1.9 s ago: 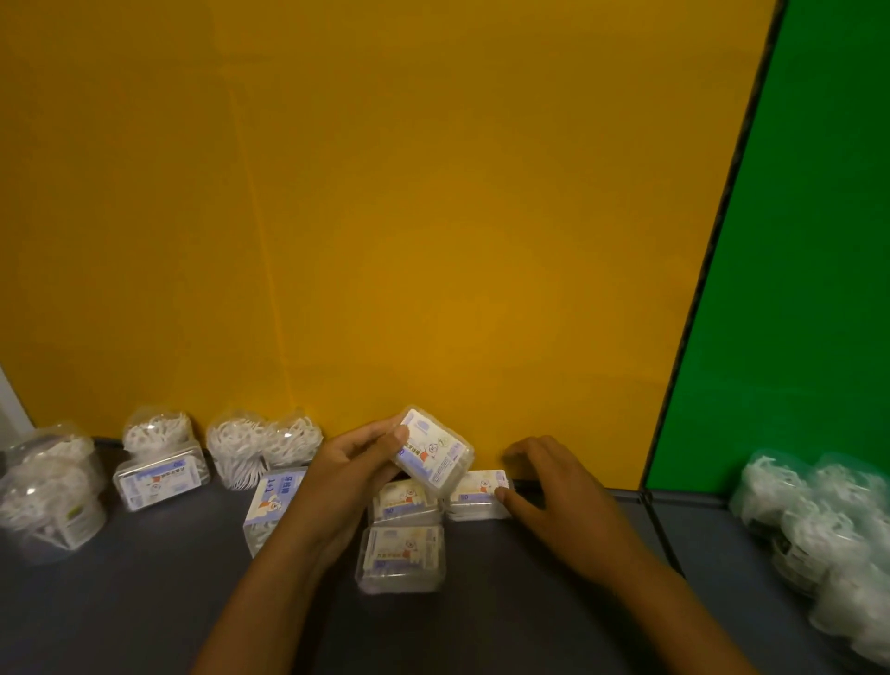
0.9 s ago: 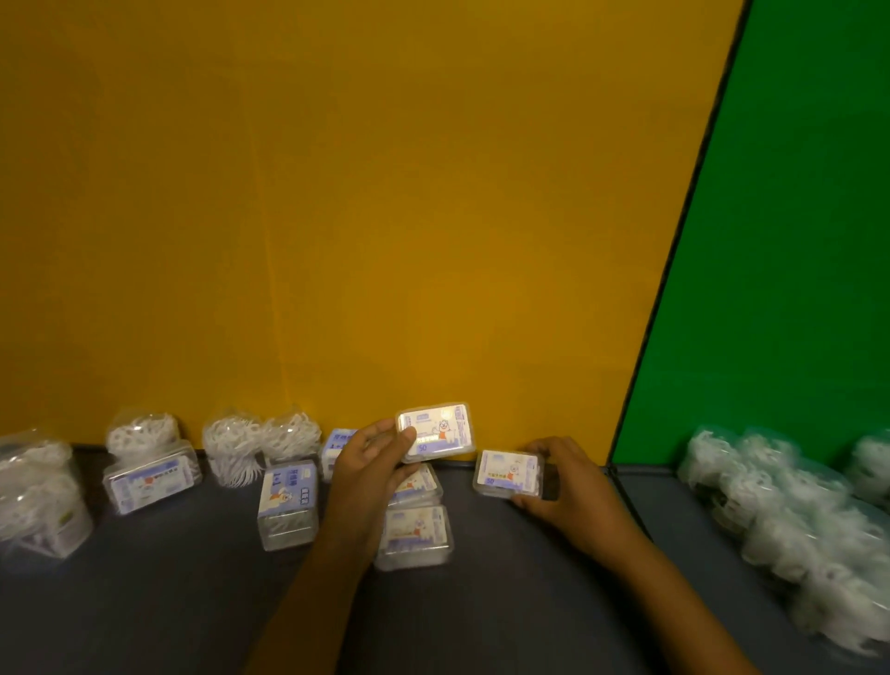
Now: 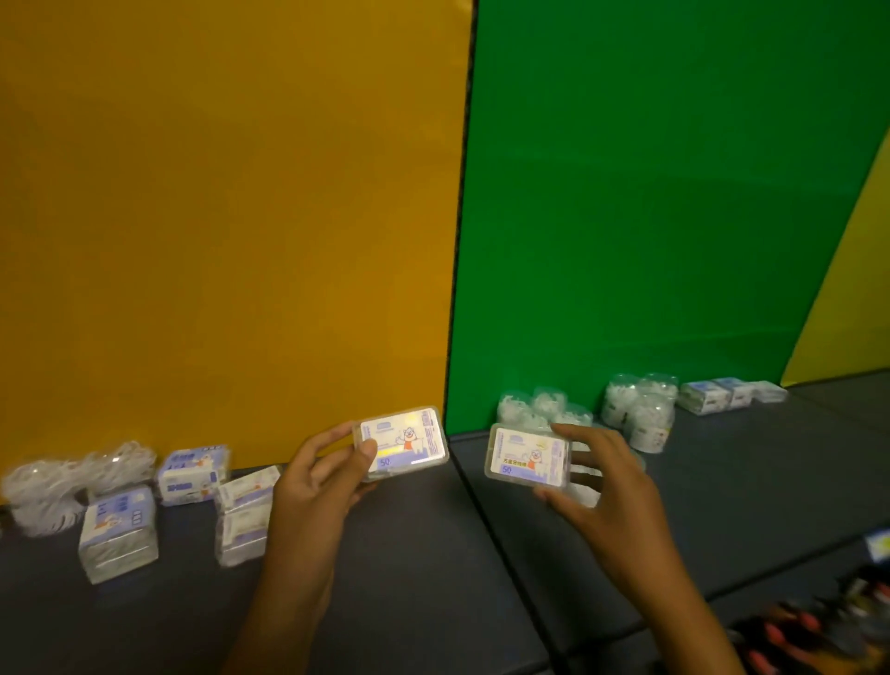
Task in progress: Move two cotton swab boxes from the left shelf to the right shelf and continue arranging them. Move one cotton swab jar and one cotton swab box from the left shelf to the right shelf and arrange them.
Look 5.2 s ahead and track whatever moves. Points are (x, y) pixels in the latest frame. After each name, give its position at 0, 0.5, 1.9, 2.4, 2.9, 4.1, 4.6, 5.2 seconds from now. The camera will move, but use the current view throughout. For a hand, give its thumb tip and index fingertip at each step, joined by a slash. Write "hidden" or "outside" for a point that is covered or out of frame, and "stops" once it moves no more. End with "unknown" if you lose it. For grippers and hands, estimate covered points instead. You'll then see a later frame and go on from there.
flat clear swab box with pale label: (402, 443) (667, 432) (831, 341) (811, 341) (801, 380) (794, 403) stops
flat clear swab box with pale label: (527, 457) (801, 459) outside (874, 347) (816, 371) (818, 378) (826, 380) (826, 380)
left hand: (371, 444)/(360, 417) (656, 433)/(636, 407) (830, 333)/(814, 323) (814, 338)/(800, 328) (805, 376)/(792, 371) (798, 393)/(780, 394) (815, 391)/(795, 383) (862, 438)/(824, 416)
right hand: (538, 493)/(551, 432) (803, 498)/(827, 439) outside (874, 365)/(881, 333) (821, 383)/(814, 358) (815, 376)/(802, 364) (822, 373)/(804, 358) (881, 405)/(836, 372)

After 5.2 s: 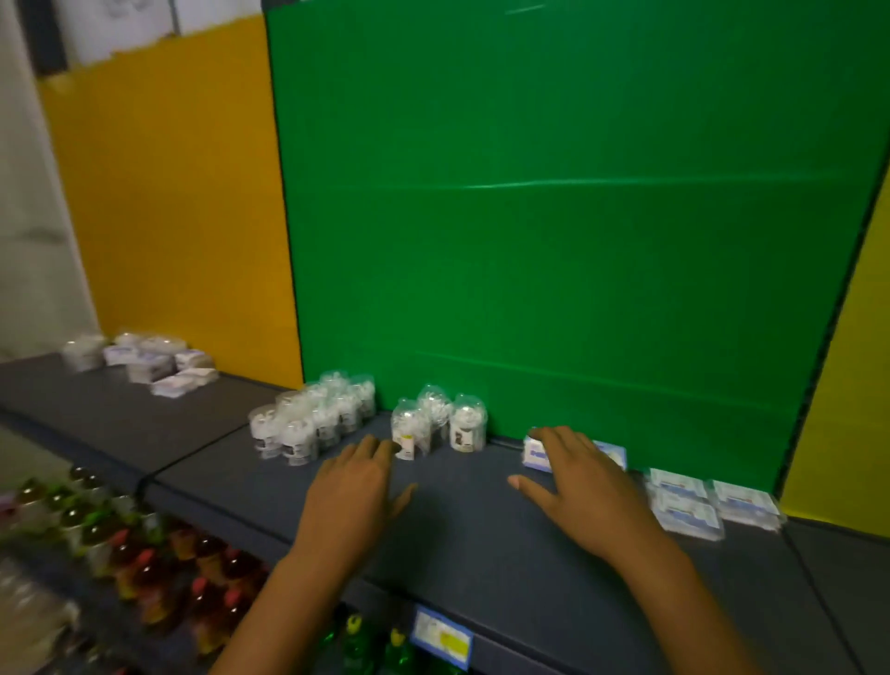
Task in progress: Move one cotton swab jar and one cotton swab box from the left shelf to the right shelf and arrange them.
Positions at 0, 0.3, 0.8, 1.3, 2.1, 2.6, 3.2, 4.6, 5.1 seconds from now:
clear swab jar with cartoon label: (81, 355) (81, 355) (81, 355) (81, 355) (81, 355) (81, 355) (81, 355) (52, 328) (32, 330)
left hand: (419, 476)/(400, 436) (221, 511)/(202, 468) outside outside outside outside (2, 328)/(6, 314) (32, 322)/(33, 301) (3, 322)/(9, 305)
right hand: (510, 469)/(529, 423) (325, 489)/(357, 431) (38, 477)/(82, 413) (58, 400)/(91, 362) (33, 363)/(63, 337) outside/(28, 330) (46, 328)/(69, 312) (106, 345)/(114, 331) (104, 353)/(115, 343)

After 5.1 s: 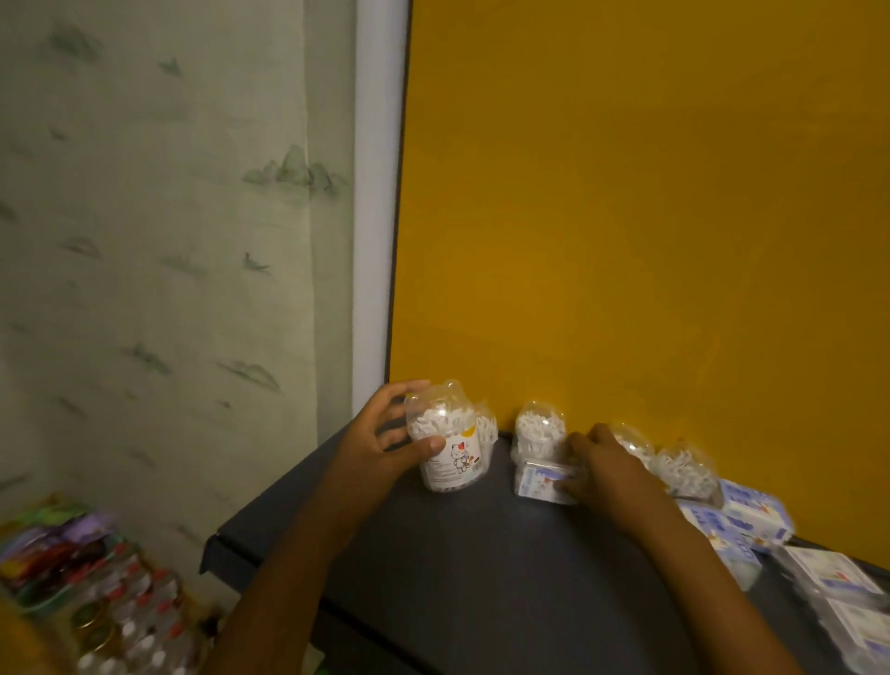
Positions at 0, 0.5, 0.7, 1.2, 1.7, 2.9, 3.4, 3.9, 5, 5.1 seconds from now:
clear swab jar with cartoon label: (448, 437) (526, 437) (637, 471) outside outside hidden outside outside outside outside
flat clear swab box with pale label: (548, 482) (648, 453) (777, 501) outside hidden hidden hidden hidden hidden hidden
left hand: (440, 437)/(429, 384) (528, 444)/(517, 374) (648, 481)/(633, 400) outside unknown
right hand: (557, 479)/(562, 452) (654, 469)/(676, 468) (774, 527)/(777, 515) outside unknown

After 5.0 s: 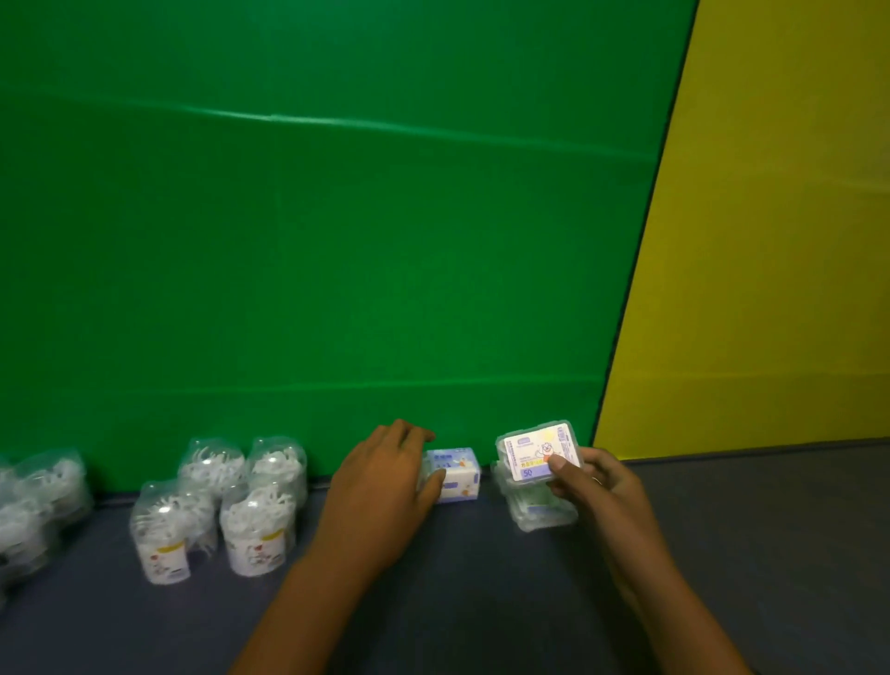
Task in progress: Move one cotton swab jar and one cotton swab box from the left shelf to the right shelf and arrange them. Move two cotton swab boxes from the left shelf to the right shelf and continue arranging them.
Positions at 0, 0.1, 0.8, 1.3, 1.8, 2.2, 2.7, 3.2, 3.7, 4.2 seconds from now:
flat clear swab box with pale label: (540, 452) (581, 450) (625, 488) (614, 498) (631, 521) (651, 551) hidden hidden hidden hidden
left hand: (446, 465)/(435, 428) (480, 464)/(470, 431) (522, 487)/(506, 460) (511, 491)/(496, 467) (477, 497)/(460, 462) (241, 640)/(206, 576) unknown
right hand: (554, 461)/(554, 455) (589, 458)/(591, 448) (619, 486)/(631, 477) (609, 492)/(628, 503) (553, 489)/(556, 438) (349, 594)/(371, 500) unknown

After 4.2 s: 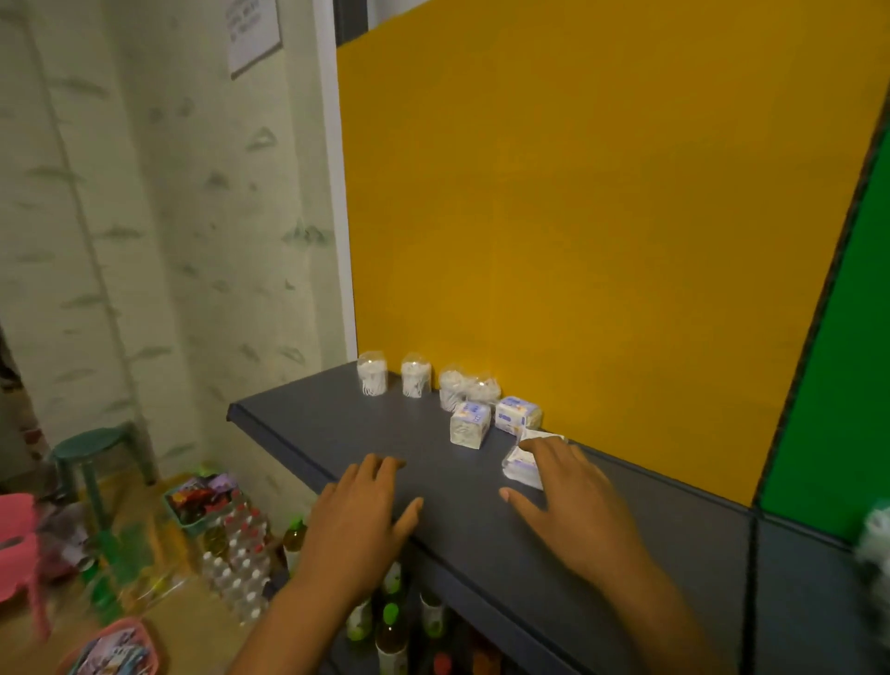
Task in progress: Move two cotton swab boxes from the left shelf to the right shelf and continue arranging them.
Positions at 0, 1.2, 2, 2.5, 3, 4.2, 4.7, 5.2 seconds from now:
thick swab box with purple bear label: (470, 425) (470, 425) (470, 422) (473, 378) (458, 367) (549, 445) outside hidden
thick swab box with purple bear label: (517, 415) (517, 415) (517, 415) (520, 416) (512, 416) (735, 554) hidden hidden
left hand: (423, 488)/(406, 448) (467, 407)/(468, 390) (461, 417)/(463, 394) (462, 367)/(465, 345) (442, 356)/(449, 347) (522, 438)/(529, 412) outside/(886, 608) unknown
right hand: (499, 480)/(515, 433) (502, 409)/(520, 389) (507, 399)/(521, 387) (508, 413)/(530, 396) (497, 424)/(519, 403) (718, 604)/(758, 535) unknown

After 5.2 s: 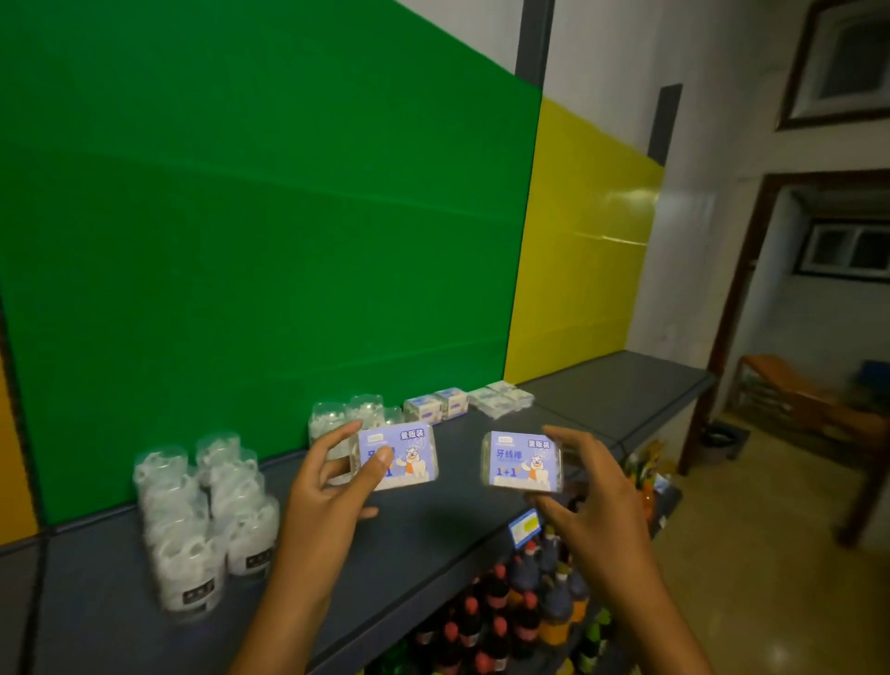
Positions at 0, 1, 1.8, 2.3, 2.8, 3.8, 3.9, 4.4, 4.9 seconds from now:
thick swab box with purple bear label: (396, 457) (471, 385) (446, 414) (447, 415) (447, 415) (447, 415) (447, 415) hidden hidden
thick swab box with purple bear label: (523, 462) (519, 377) (486, 373) (486, 375) (483, 398) (514, 395) (514, 395) hidden hidden
left hand: (384, 456)/(365, 423) (478, 383)/(455, 376) (448, 399)/(427, 409) (452, 395)/(429, 394) (460, 403)/(442, 401) (393, 455)/(348, 436) (375, 485)/(324, 461) outside unknown
right hand: (526, 499)/(541, 439) (520, 398)/(524, 364) (484, 389)/(485, 360) (484, 392)/(483, 364) (480, 407)/(474, 391) (436, 420)/(418, 386) (421, 437)/(400, 398) outside/(139, 572) outside

